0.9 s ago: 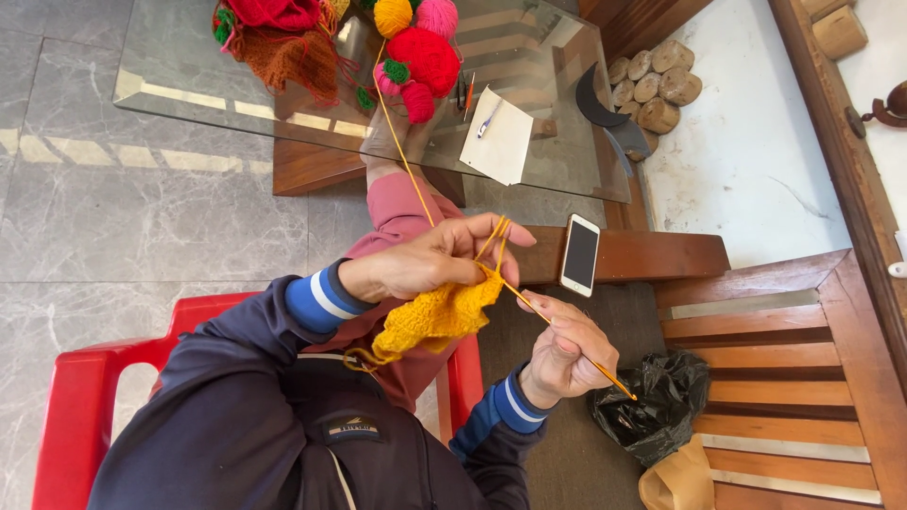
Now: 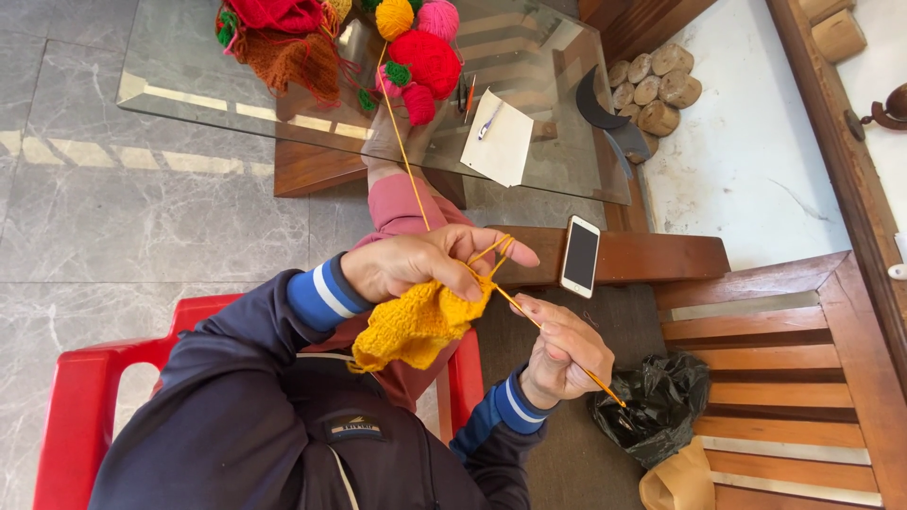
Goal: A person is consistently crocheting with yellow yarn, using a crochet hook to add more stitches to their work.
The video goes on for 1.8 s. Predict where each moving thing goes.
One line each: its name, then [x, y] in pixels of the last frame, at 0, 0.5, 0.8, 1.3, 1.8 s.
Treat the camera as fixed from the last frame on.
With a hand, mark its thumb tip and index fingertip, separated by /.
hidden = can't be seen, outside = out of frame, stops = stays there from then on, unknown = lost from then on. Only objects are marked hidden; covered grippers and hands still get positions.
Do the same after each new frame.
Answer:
yellow crochet piece: [419, 322] [475, 292] [452, 317] [458, 311] [470, 278]
gold crochet hook: [557, 343] [575, 311] [579, 320] [578, 305] [579, 296]
left hand: [479, 300]/[531, 261] [503, 289]/[531, 218] [502, 297]/[539, 231] [504, 298]/[537, 228] [502, 267]/[509, 250]
right hand: [556, 359]/[547, 332] [590, 318]/[569, 304] [590, 327]/[571, 310] [599, 315]/[578, 303] [598, 301]/[574, 291]

